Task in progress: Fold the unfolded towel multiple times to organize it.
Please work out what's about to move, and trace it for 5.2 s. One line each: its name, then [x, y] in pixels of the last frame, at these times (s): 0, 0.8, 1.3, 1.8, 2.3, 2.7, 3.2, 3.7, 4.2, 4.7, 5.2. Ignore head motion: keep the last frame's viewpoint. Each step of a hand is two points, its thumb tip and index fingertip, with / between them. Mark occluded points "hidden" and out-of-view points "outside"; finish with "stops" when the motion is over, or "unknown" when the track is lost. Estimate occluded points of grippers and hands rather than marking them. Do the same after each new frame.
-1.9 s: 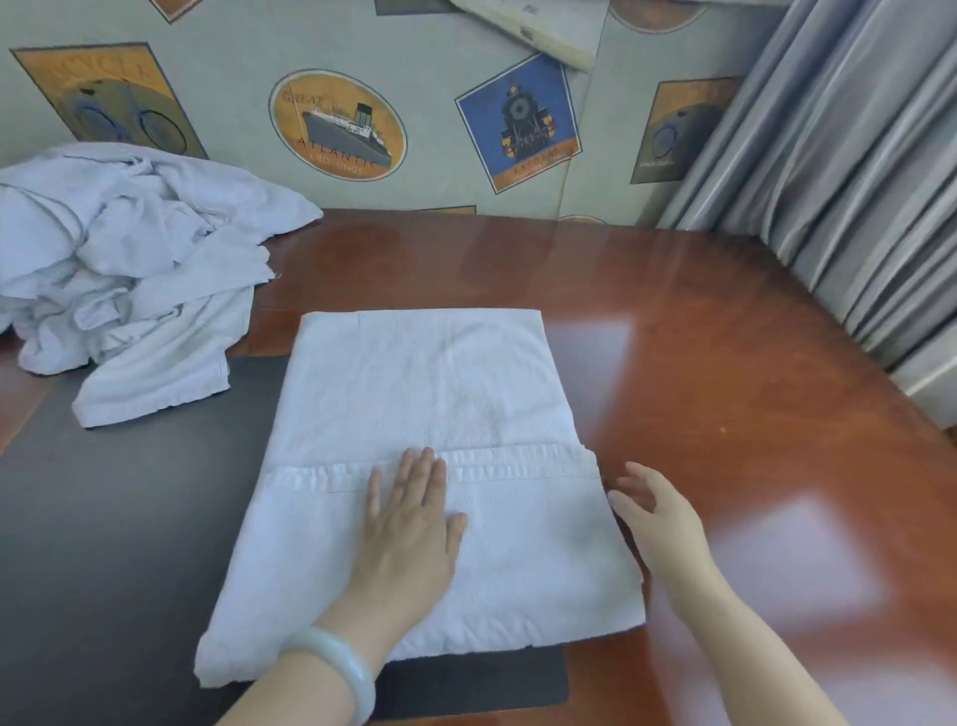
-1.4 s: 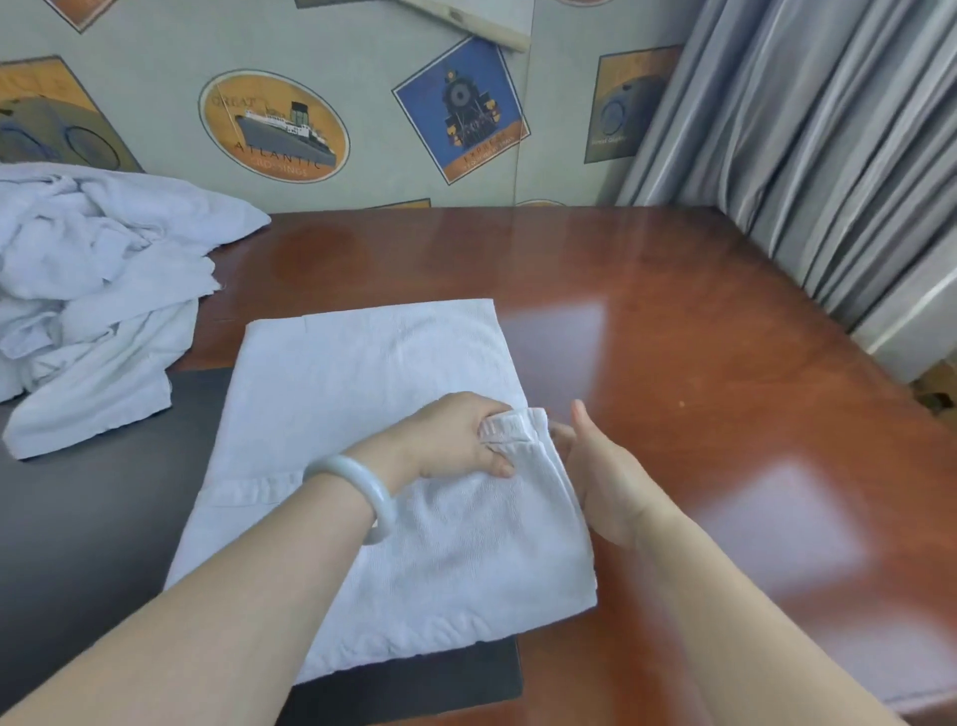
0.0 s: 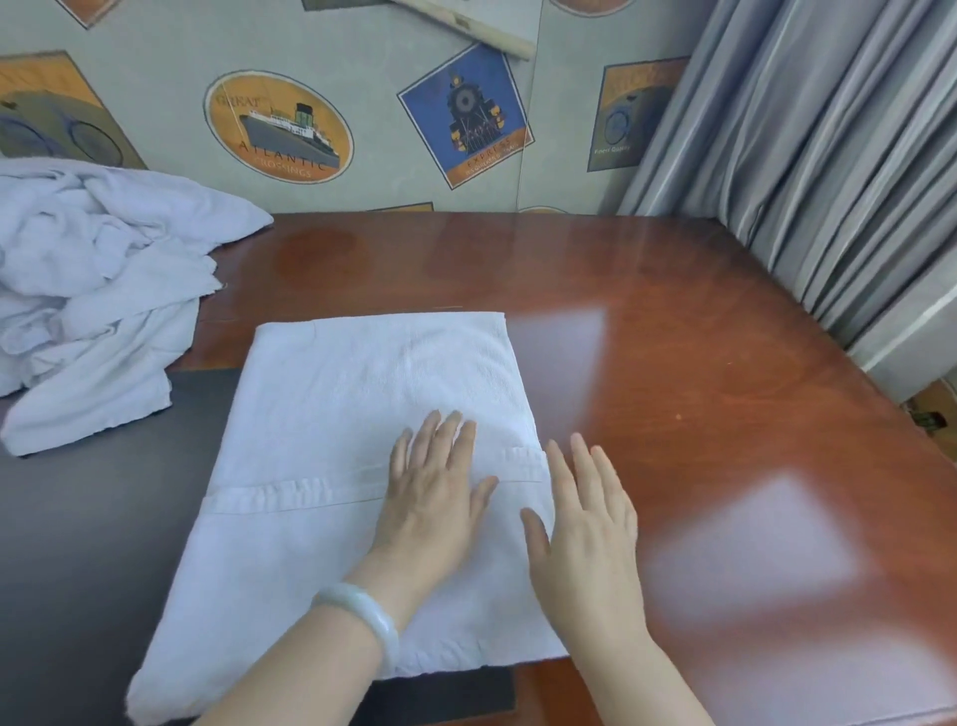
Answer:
white folded towel: [366, 486] [370, 478] [367, 473] [392, 477] [392, 496] [392, 496] [392, 496] [392, 496] [392, 496] [392, 467] [389, 449]
left hand: [489, 477]/[465, 441] [161, 637]/[151, 660] [143, 642]/[127, 675] [129, 656]/[123, 642] [298, 566]/[286, 512] [258, 583]/[248, 518] [292, 559]/[286, 500] [269, 563]/[266, 516] [336, 537]/[339, 500] [264, 383]/[235, 365] [253, 344]/[257, 334]
right hand: [525, 516]/[556, 452] [240, 554]/[241, 515] [209, 503]/[214, 498] [142, 521]/[210, 439] [359, 564]/[389, 495] [438, 544]/[465, 486] [436, 550]/[463, 483] [429, 549]/[464, 479] [360, 532]/[387, 492] [468, 356]/[462, 352] [472, 351]/[479, 340]

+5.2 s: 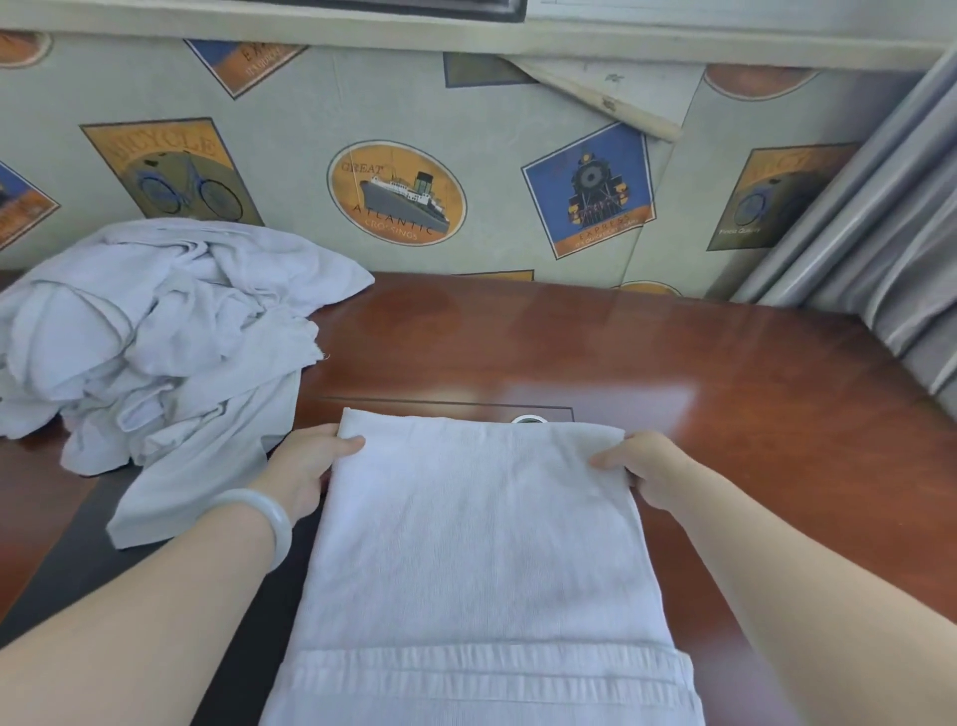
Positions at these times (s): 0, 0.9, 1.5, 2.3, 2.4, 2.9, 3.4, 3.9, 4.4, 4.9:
white folded towel: [481, 561] outside outside outside outside outside outside [467, 706] [437, 689] [417, 676]
left hand: [362, 446]/[365, 434] outside outside outside outside outside outside outside/[283, 699] outside outside/[483, 654]
right hand: [593, 474]/[599, 460] outside outside outside outside outside outside [609, 620]/[634, 559] [522, 676]/[516, 640] [599, 653]/[623, 598]

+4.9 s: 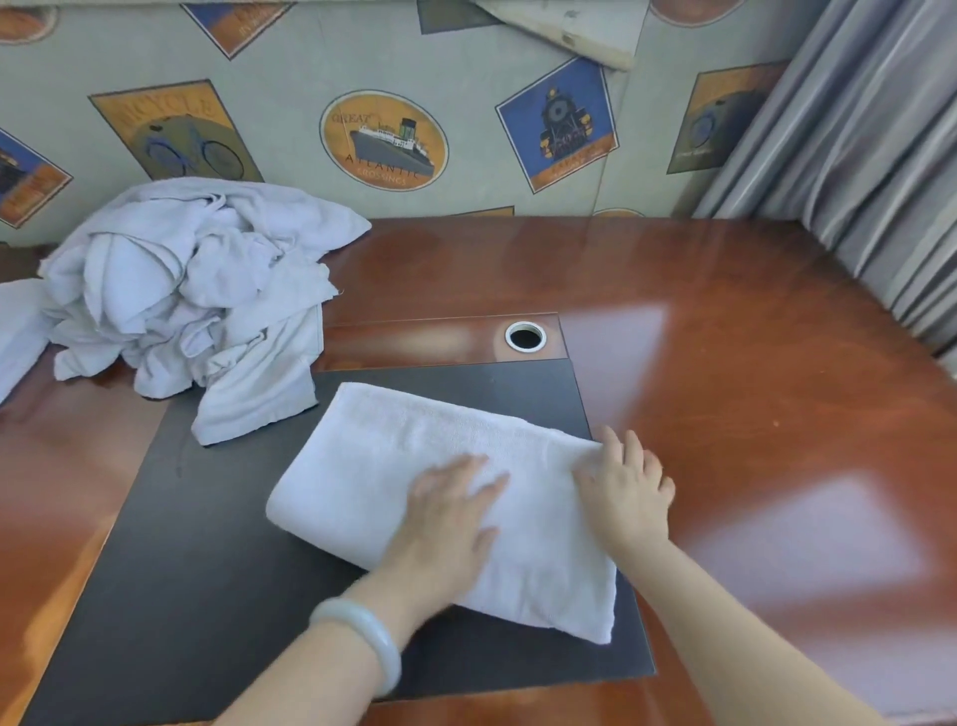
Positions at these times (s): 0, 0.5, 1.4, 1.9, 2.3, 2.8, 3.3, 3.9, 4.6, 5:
white folded towel: [456, 501] [494, 509] [489, 510] [497, 503] [484, 494] [481, 502] [485, 517] [493, 500] [468, 482] [468, 488]
left hand: [492, 518]/[505, 466] [398, 511]/[360, 460] [355, 435]/[342, 452] [496, 441]/[516, 413] [613, 481]/[625, 436] [606, 487]/[624, 444] [507, 520]/[502, 472] [323, 514]/[321, 494] [316, 476]/[319, 466] [338, 550]/[327, 555]
right hand: [589, 469]/[606, 433] [608, 435]/[595, 420] [586, 404]/[608, 417] [650, 435]/[652, 450] [660, 556]/[656, 553] [667, 565]/[671, 567] [575, 523]/[571, 479] [426, 479]/[418, 452] [366, 491]/[350, 448] [369, 488]/[355, 446]

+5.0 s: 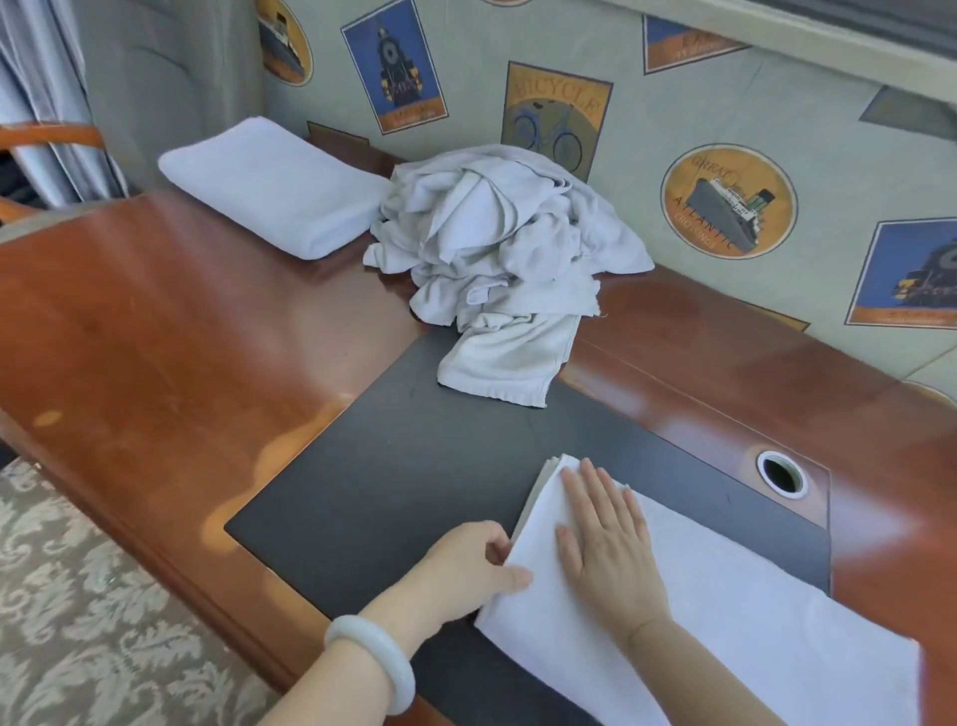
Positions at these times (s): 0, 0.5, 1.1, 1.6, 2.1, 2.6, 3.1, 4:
white folded towel: [695, 614] [691, 625] [693, 631] [700, 643] [690, 652] [681, 647] [688, 650] [694, 652]
left hand: [529, 572]/[510, 566] [523, 611]/[499, 602] [525, 596]/[504, 580] [514, 587]/[505, 573] [558, 493]/[540, 501] [592, 442]/[573, 467] [731, 538]/[686, 541] [703, 538]/[696, 489]
right hand: [570, 526]/[572, 474] [570, 523]/[573, 470] [571, 524]/[572, 472] [571, 527]/[567, 472] [851, 652]/[848, 609] [876, 622]/[858, 642] [749, 552]/[747, 577] [804, 604]/[827, 574]

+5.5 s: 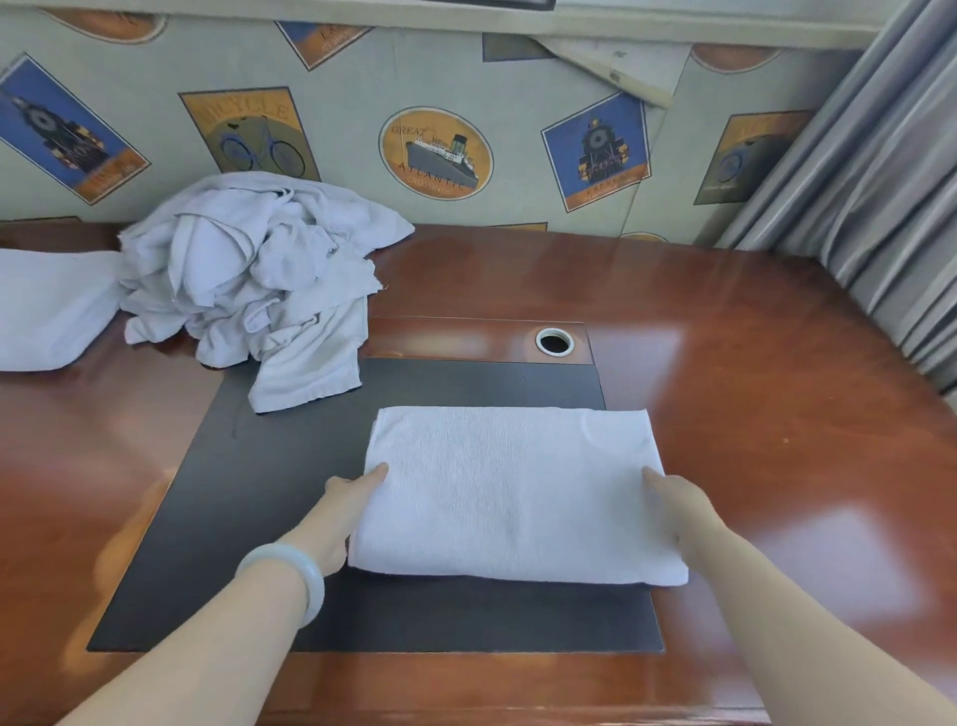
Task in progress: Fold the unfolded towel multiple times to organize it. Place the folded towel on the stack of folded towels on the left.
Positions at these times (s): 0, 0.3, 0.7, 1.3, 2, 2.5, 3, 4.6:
white folded towel: [516, 494] [515, 488] [386, 466] outside outside outside outside outside
left hand: [383, 464]/[360, 488] [392, 462]/[402, 479] [249, 450]/[257, 470] outside outside outside outside outside
right hand: [642, 472]/[646, 490] [619, 457]/[613, 465] [472, 395]/[468, 396] outside outside outside/[20, 446] outside outside/[44, 278]

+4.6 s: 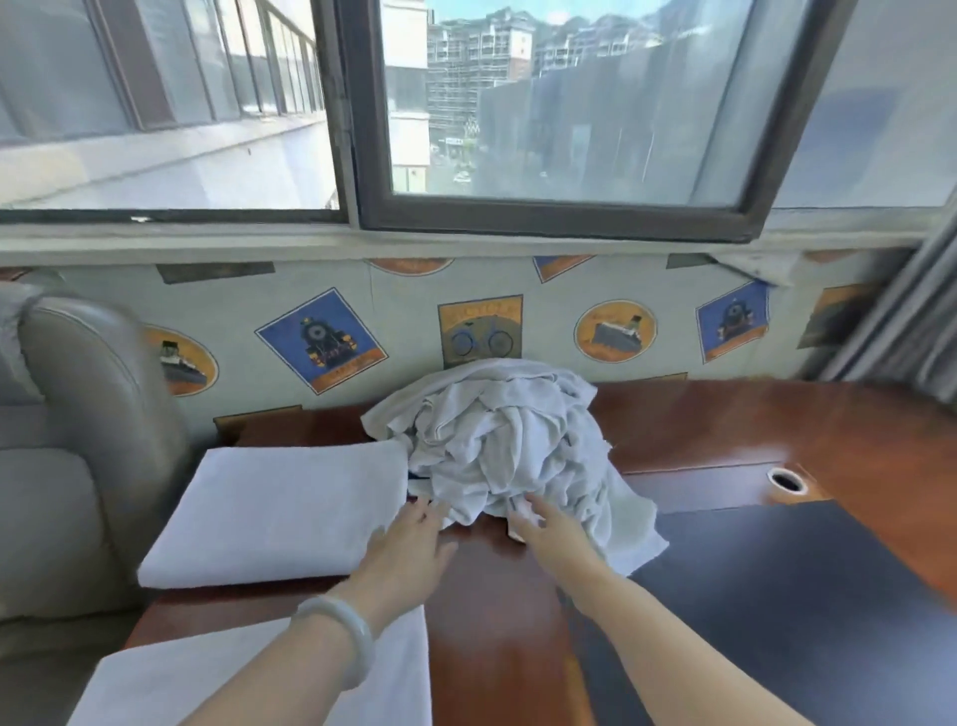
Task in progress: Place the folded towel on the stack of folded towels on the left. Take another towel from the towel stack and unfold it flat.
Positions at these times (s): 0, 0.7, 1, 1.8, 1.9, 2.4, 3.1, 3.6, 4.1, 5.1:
crumpled white towel: [501, 389] [507, 386] [497, 391] [519, 404] [527, 405] [519, 411] [611, 410] [769, 449] [694, 491] [704, 476]
right hand: [509, 508]/[520, 485] [568, 367]/[570, 353] [543, 365]/[546, 345] [596, 409]/[603, 411] [610, 427]/[613, 429] [586, 374]/[598, 377] [809, 404]/[819, 415] outside [857, 565]/[830, 536] [923, 489]/[913, 504]

